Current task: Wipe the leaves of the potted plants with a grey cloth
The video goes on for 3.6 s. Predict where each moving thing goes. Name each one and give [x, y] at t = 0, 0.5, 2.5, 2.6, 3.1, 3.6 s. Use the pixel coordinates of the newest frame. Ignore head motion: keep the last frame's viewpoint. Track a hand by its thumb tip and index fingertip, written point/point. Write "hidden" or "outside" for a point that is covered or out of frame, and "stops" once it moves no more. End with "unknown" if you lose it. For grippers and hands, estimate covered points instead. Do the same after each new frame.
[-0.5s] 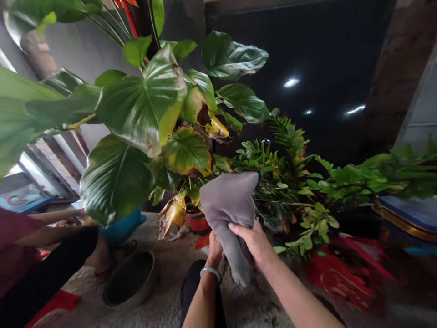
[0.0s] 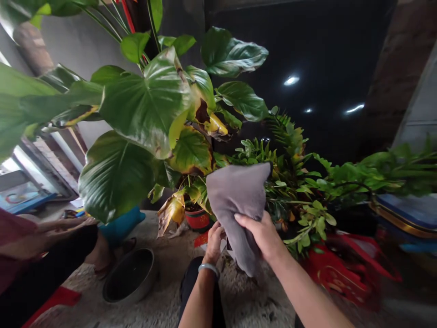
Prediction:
grey cloth: [238, 208] [278, 216] [282, 259] [298, 218] [294, 231] [295, 257]
left hand: [226, 225]/[227, 225] [229, 225]/[226, 222] [242, 231]/[239, 229] [244, 231]/[241, 229] [243, 232]/[239, 230] [241, 231]/[237, 231]
right hand: [235, 219]/[237, 214] [270, 223]/[273, 218] [281, 245]/[282, 243] [290, 219]/[296, 216] [290, 226]/[294, 221] [291, 241]/[290, 239]

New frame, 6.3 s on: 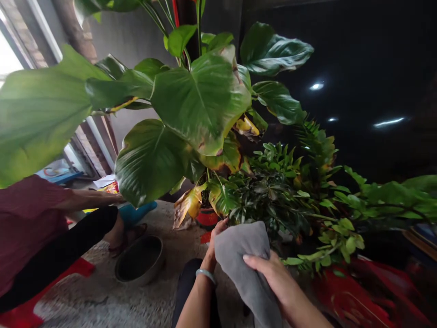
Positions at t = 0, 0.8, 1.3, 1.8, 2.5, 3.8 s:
grey cloth: [247, 266] [240, 209] [250, 211] [262, 214] [282, 244] [277, 276]
left hand: [230, 226]/[229, 223] [235, 229]/[234, 222] [239, 231]/[239, 227] [245, 232]/[246, 224] [246, 229]/[243, 225] [242, 226]/[241, 230]
right hand: [244, 248]/[245, 245] [241, 216]/[241, 212] [252, 220]/[251, 215] [262, 222]/[263, 217] [282, 234]/[275, 232] [286, 259]/[277, 258]

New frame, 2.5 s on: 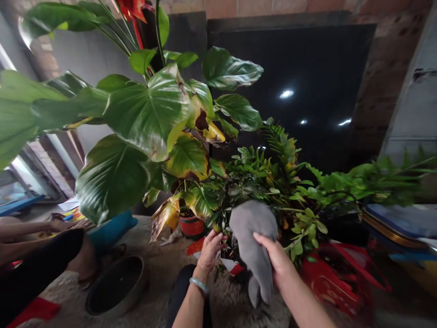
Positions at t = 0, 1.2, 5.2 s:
grey cloth: [254, 241] [250, 272] [230, 242]
left hand: [224, 233]/[223, 229] [221, 230]/[222, 234] [217, 234]/[218, 237]
right hand: [252, 232]/[249, 231] [257, 254]/[252, 255] [227, 237]/[226, 236]

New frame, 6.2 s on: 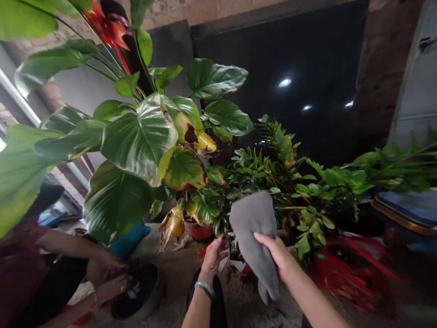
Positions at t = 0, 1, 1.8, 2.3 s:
grey cloth: [256, 237] [287, 211] [281, 271] [276, 285]
left hand: [223, 236]/[223, 239] [235, 235]/[237, 233] [239, 238]/[244, 236] [230, 237]/[239, 235]
right hand: [253, 235]/[253, 235] [287, 213]/[283, 210] [284, 260]/[277, 258] [272, 261]/[270, 263]

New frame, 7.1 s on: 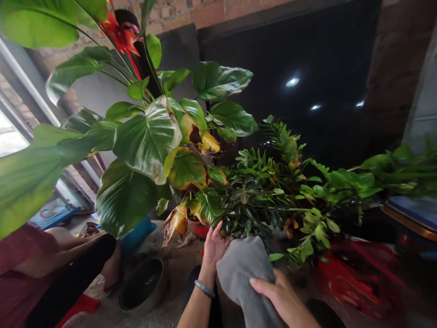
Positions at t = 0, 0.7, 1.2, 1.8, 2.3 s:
grey cloth: [247, 278] [291, 230] [286, 253] [288, 232] [282, 242]
left hand: [214, 224]/[222, 220] [217, 226]/[223, 220] [218, 227]/[224, 222] [224, 230]/[228, 225] [225, 232]/[229, 226]
right hand: [254, 270]/[252, 264] [291, 221]/[287, 220] [283, 239]/[283, 238] [286, 223]/[287, 221] [282, 233]/[279, 230]

